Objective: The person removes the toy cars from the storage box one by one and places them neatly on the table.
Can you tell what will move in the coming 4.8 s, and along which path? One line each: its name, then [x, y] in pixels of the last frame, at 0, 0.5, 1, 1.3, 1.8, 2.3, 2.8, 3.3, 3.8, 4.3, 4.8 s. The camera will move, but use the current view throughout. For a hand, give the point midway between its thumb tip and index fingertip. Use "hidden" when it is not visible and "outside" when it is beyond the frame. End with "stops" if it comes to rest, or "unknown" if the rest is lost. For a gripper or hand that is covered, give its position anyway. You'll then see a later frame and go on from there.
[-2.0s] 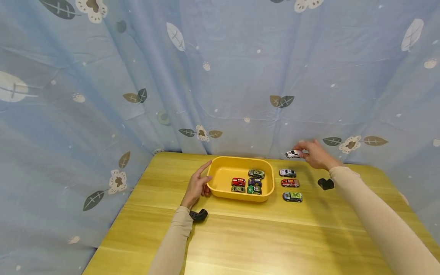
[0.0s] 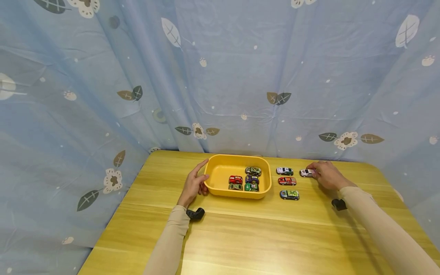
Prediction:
red toy car: [236, 180] [236, 180] [236, 180] [236, 180] [236, 180] [236, 180] [234, 178] [234, 178] [234, 179] [234, 178] [236, 169]
right hand: [308, 171] [293, 161] [260, 157] [248, 167] [239, 173] [236, 177] [235, 179] [234, 180] [234, 179] [234, 178] [236, 168]

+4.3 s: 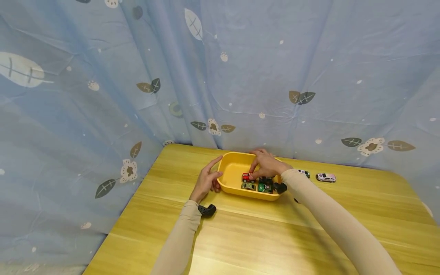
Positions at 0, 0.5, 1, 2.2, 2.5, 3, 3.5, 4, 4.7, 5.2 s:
red toy car: [248, 177] [250, 168] [281, 167] [331, 186] stops
right hand: [248, 177] [250, 167] [278, 167] [330, 185] [331, 186] [329, 185] [329, 186] [322, 174] [270, 165] [248, 169]

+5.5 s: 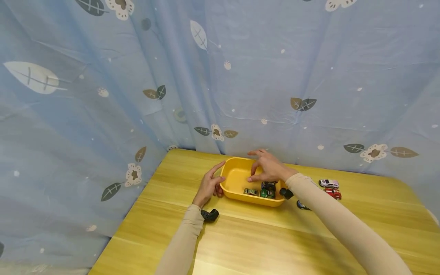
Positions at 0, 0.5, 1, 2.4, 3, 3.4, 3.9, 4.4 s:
olive toy car: [251, 192] [250, 192] [250, 192] [263, 180] [295, 184] [312, 187] [338, 201] [341, 209]
right hand: [249, 180] [249, 189] [251, 195] [262, 181] [294, 186] [312, 190] [338, 203] [341, 211]

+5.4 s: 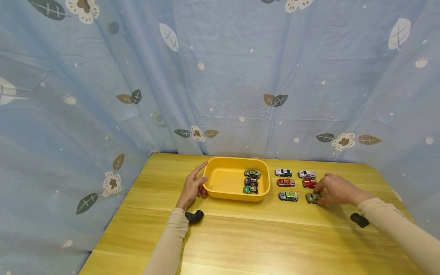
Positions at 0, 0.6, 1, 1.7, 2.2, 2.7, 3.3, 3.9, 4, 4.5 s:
green and black patterned toy car: [252, 173] [252, 173] [252, 173] [252, 173] [251, 174] [250, 174] [250, 169] [265, 164] [272, 162] [296, 161]
right hand: [314, 201] [292, 179] [270, 165] [255, 170] [251, 173] [249, 174] [250, 170] [265, 164] [273, 162] [296, 161]

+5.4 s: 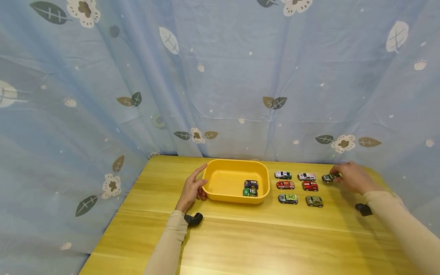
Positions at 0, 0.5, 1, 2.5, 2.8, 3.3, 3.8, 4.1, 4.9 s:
blue and purple toy car: [251, 184] [251, 184] [251, 184] [250, 184] [250, 184] [249, 178] [262, 172] [281, 170] [328, 179]
right hand: [331, 179] [330, 179] [329, 177] [247, 183] [247, 184] [247, 177] [260, 171] [280, 169] [329, 180]

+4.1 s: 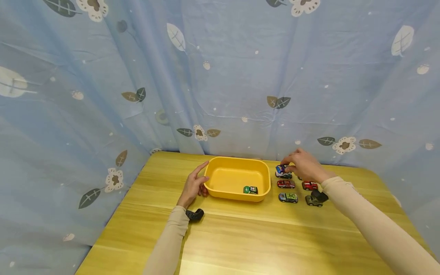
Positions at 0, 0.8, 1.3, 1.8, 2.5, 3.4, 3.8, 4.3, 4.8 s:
blue and purple toy car: [283, 170] [329, 180] [334, 189] stops
right hand: [281, 168] [329, 180] [331, 187] [331, 188] [302, 172] [251, 181] [248, 186] [249, 190] [250, 192]

